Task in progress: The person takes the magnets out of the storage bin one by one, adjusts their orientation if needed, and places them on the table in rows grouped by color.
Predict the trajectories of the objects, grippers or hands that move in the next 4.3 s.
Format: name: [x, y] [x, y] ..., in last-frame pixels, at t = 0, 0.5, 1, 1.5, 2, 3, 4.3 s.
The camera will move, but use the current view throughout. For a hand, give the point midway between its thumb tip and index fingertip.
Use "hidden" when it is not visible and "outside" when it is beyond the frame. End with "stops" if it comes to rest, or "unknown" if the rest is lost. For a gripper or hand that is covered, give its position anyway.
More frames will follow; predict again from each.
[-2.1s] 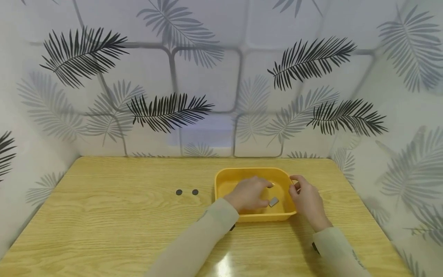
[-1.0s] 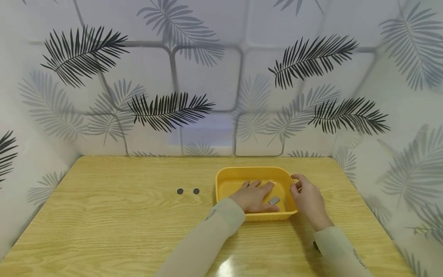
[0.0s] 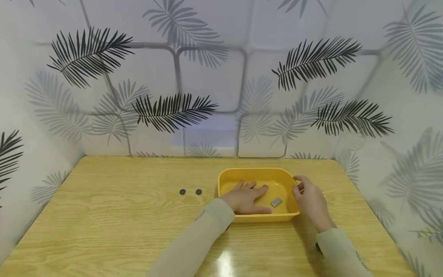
round black magnet: [267, 186] [267, 189] [266, 191] [264, 194] [263, 200] [263, 206] [256, 194]
left hand: [267, 192] [267, 191] [267, 193] [265, 192] [262, 196] [263, 203] [254, 192]

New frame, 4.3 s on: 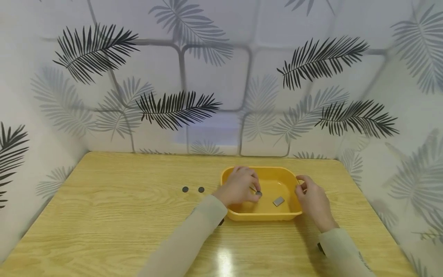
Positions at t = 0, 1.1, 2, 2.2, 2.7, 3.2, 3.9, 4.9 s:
round black magnet: [259, 193] [223, 179] [185, 183] [178, 184] [169, 186] stops
left hand: [257, 191] [225, 178] [190, 181] [183, 183] [175, 185] stops

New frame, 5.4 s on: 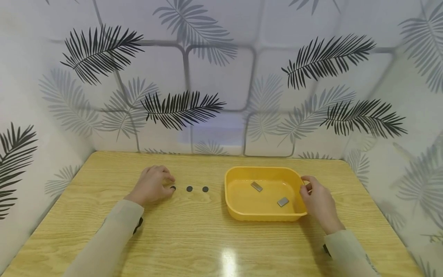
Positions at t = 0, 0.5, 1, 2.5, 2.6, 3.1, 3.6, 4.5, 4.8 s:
silver bar magnet: [257, 186] [257, 186] [257, 186] [257, 186] [257, 186] [258, 187] [257, 192] [253, 200] [253, 202]
left hand: [180, 183] [200, 173] [224, 172] [257, 185] [257, 185] [257, 186] [256, 189] [253, 196] [253, 198]

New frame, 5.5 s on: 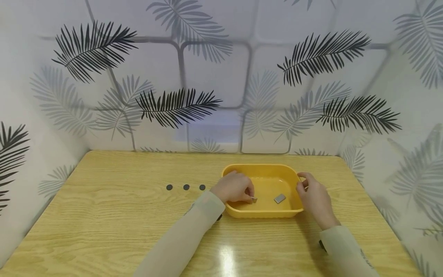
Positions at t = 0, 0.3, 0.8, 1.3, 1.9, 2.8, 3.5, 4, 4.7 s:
silver bar magnet: [253, 199] [255, 194] [256, 189] [250, 182] [223, 177] [197, 192] [198, 201] stops
left hand: [251, 196] [254, 192] [255, 188] [249, 181] [225, 177] [202, 190] [202, 198] stops

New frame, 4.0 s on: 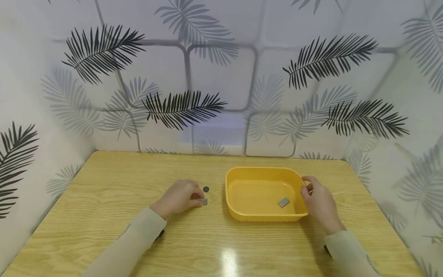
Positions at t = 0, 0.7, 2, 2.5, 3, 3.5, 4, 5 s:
left hand: [206, 198] [206, 198] [218, 186] [244, 184] [261, 188] [274, 195] [284, 199] [281, 201]

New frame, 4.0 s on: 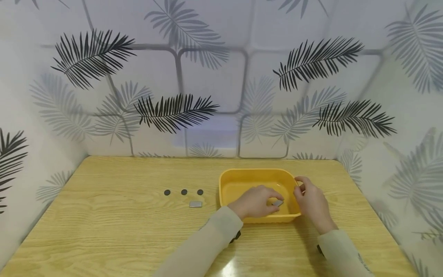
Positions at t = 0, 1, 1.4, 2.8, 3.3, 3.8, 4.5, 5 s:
silver bar magnet: [278, 203] [276, 203] [277, 203] [254, 196] stops
left hand: [277, 199] [275, 202] [276, 200] [256, 189] [250, 195] [250, 194] [253, 195] [254, 195]

